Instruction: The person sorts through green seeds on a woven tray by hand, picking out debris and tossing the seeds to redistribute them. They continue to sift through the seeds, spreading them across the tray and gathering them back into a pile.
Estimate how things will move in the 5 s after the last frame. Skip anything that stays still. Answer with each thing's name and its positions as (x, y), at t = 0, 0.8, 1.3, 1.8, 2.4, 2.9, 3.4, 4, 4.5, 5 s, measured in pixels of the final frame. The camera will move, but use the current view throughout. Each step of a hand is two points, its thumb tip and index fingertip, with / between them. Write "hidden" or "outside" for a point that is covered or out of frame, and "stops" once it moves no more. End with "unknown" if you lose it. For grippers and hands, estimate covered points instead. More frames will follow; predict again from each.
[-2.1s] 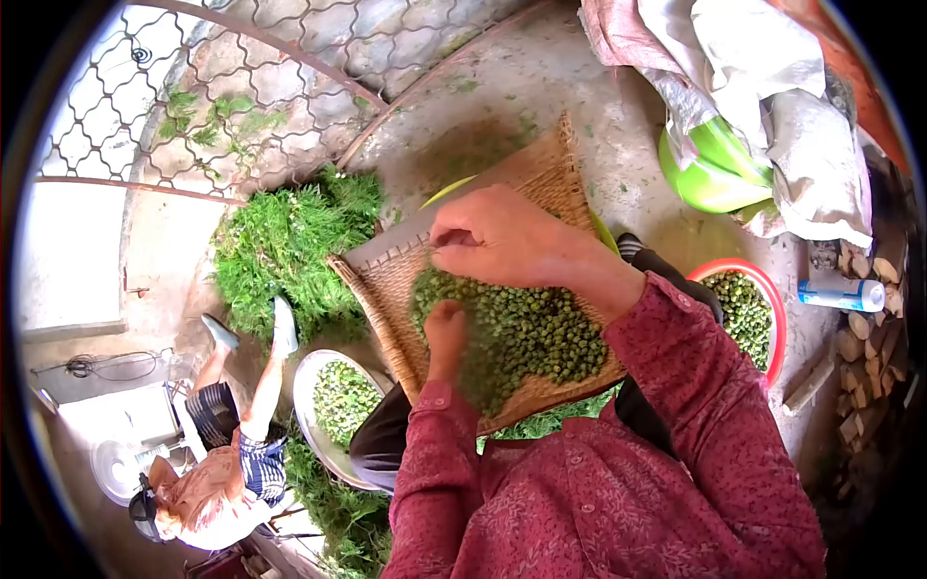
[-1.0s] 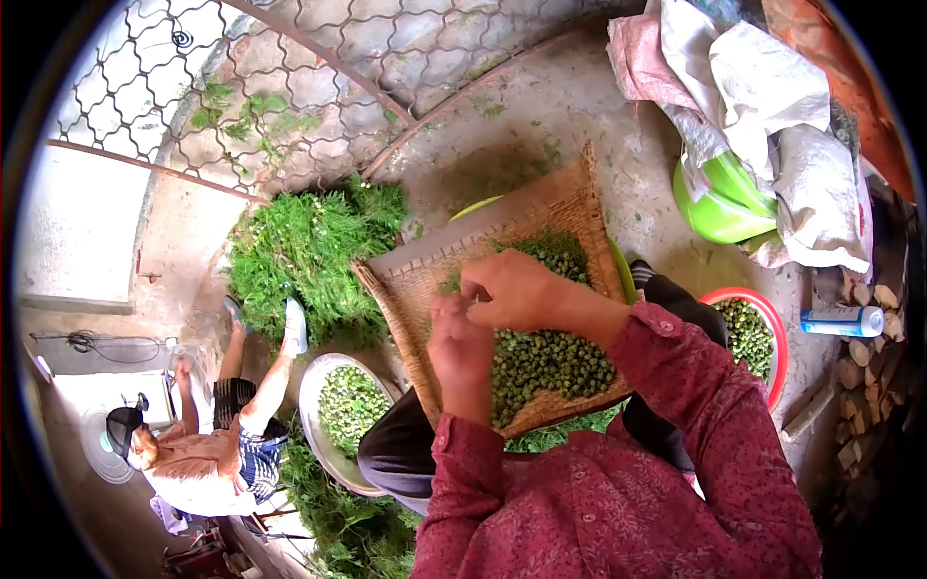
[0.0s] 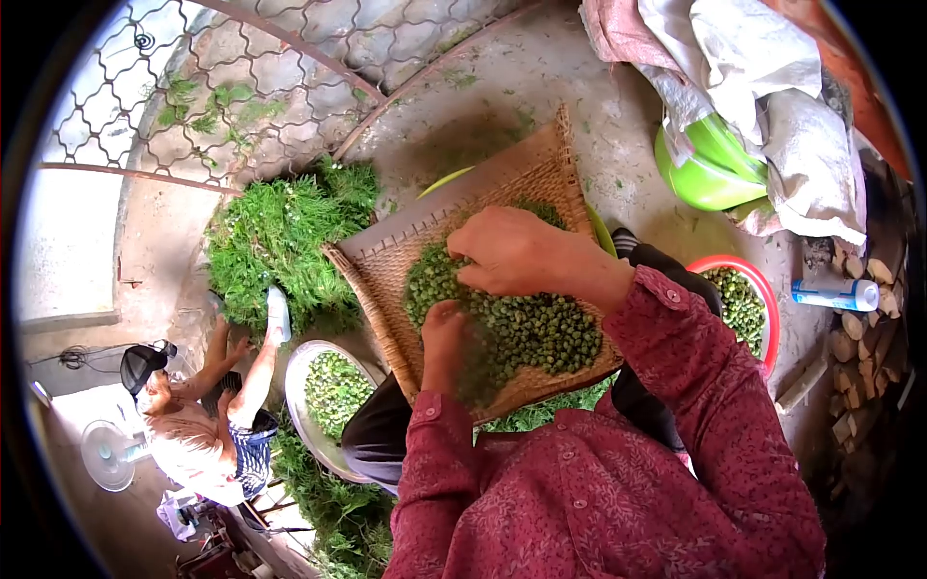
left hand: (463, 311)/(459, 305) (470, 299)/(470, 294) (427, 307)/(430, 297) (474, 335)/(474, 329) (482, 330)/(483, 330) (501, 313)/(498, 308) (482, 328)/(479, 321) (495, 334)/(496, 326) (468, 343)/(469, 343) (495, 415)/(496, 416)
right hand: (468, 271)/(470, 255) (467, 282)/(468, 262) (453, 303)/(451, 294) (492, 309)/(492, 295) (484, 307)/(484, 290) stops

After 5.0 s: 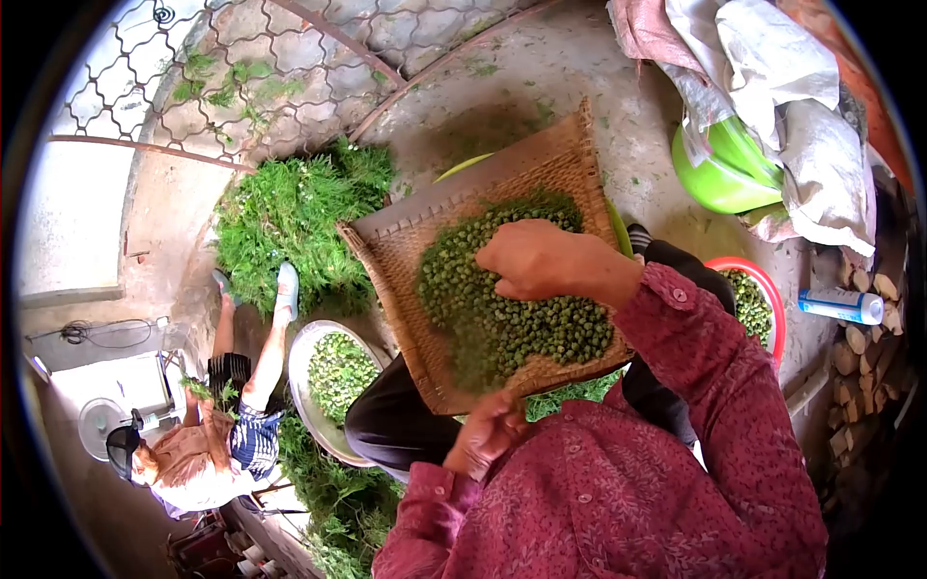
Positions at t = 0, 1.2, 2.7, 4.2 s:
left hand: (506, 401)/(506, 402) (488, 308)/(480, 299) (470, 300)/(466, 302) (468, 310)/(459, 306)

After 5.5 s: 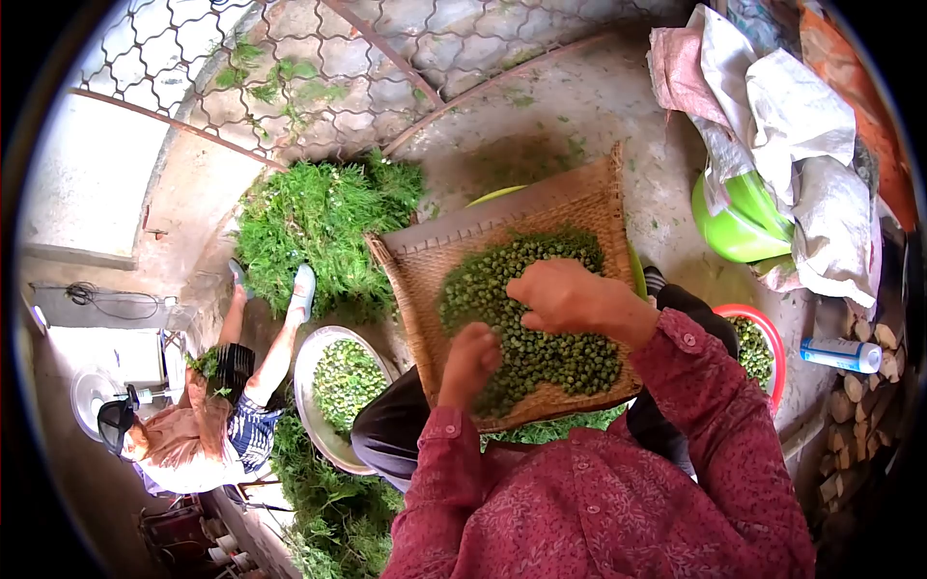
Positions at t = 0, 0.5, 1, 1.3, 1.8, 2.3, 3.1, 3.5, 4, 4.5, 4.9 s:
left hand: (488, 336)/(486, 332) (501, 342)/(503, 335) (523, 338)/(517, 340) (483, 345)/(480, 341) (493, 342)/(491, 334) (471, 347)/(469, 344) (457, 341)/(457, 338) (482, 346)/(476, 332) (476, 347)/(473, 333) (478, 345)/(476, 340) (471, 333)/(469, 325)
right hand: (530, 319)/(531, 300) (532, 341)/(525, 335) (530, 328)/(528, 311) (534, 326)/(532, 310) (498, 346)/(497, 334) (521, 338)/(520, 320) (527, 331)/(527, 315) stops

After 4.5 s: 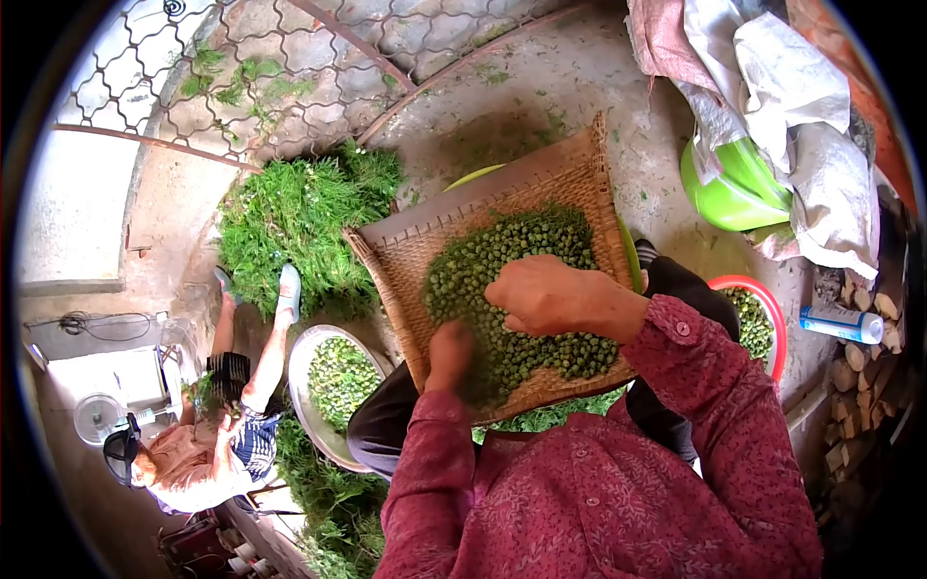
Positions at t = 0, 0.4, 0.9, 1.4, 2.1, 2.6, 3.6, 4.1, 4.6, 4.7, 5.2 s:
small bunch of plant debris: hidden hidden hidden hidden hidden hidden hidden hidden hidden (486, 388) (444, 380)
left hand: (468, 334)/(465, 330) (460, 322)/(457, 313) (470, 316)/(464, 311) (501, 394)/(500, 395) (536, 421)/(548, 416) (450, 350)/(453, 337) (460, 344)/(460, 339) (460, 347)/(462, 342) (458, 365)/(461, 361) (474, 383)/(475, 374) (412, 414)/(416, 406)
right hand: (515, 319)/(515, 304) (518, 319)/(518, 303) (515, 318)/(516, 305) (519, 315)/(520, 302) (523, 307)/(523, 305) (517, 314)/(519, 301) (523, 313)/(525, 303) (541, 311)/(541, 295) (502, 381)/(498, 370) (489, 389)/(485, 381) (515, 437)/(502, 428)

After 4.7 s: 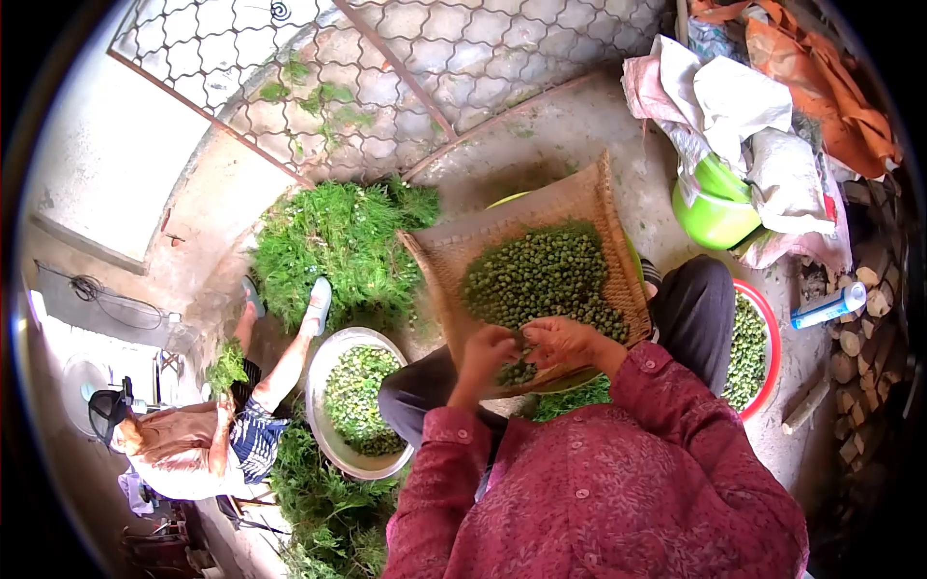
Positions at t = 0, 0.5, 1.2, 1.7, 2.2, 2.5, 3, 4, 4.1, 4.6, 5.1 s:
small bunch of plant debris: (521, 345) (488, 329) (435, 304) (426, 300) (431, 301) (437, 299) stops
left hand: (510, 343)/(511, 337) (463, 343)/(467, 338) (428, 303)/(430, 294) (419, 301)/(421, 292) (423, 301)/(427, 291) (430, 299)/(433, 290) (434, 299)/(438, 289) stops
right hand: (528, 334)/(521, 337) (550, 377)/(538, 373) (507, 339)/(506, 332) (503, 332)/(503, 328) (499, 332)/(498, 329) (511, 317)/(509, 317) (504, 337)/(506, 330) (488, 343)/(490, 341) (486, 346)/(489, 344) (507, 323)/(506, 325) (504, 338)/(504, 334)

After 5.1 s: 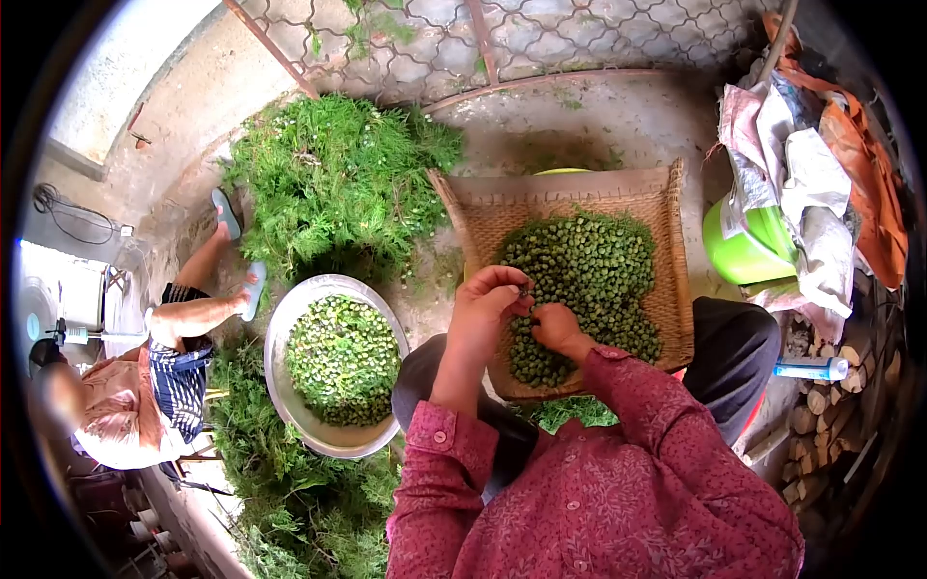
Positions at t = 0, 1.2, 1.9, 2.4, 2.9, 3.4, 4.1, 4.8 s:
left hand: (514, 287)/(521, 276) (528, 289)/(536, 280) (588, 340)/(592, 328) (561, 276)/(567, 279) (554, 276)/(562, 279) unknown
right hand: (535, 329)/(535, 323) (560, 356)/(557, 357) (588, 327)/(567, 333) (618, 415)/(611, 406) (632, 302)/(629, 293) (621, 303)/(623, 290) (606, 307)/(600, 302) (571, 320)/(570, 315)

